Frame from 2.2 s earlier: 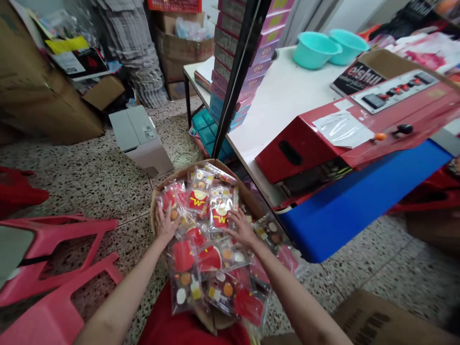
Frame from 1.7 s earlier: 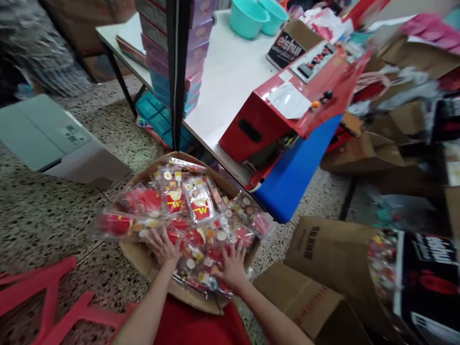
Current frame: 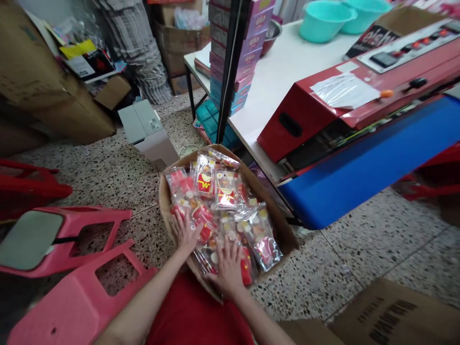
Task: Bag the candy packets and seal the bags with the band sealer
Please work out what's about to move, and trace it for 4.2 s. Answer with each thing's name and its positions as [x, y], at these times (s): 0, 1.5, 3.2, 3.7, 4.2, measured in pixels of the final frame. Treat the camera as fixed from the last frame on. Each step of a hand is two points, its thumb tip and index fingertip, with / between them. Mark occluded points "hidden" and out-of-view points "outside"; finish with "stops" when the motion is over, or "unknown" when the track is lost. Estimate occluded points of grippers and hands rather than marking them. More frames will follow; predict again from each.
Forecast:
pile of bagged candy packets: [221, 218] [218, 211] [211, 209] [203, 200] [218, 217]
left hand: [198, 221]/[185, 208] [192, 222]/[191, 202] [184, 204]/[177, 191] unknown
right hand: [204, 266]/[215, 235] [206, 219]/[213, 202] [217, 252]/[224, 238] [232, 240]/[252, 222] [267, 267]/[289, 267]

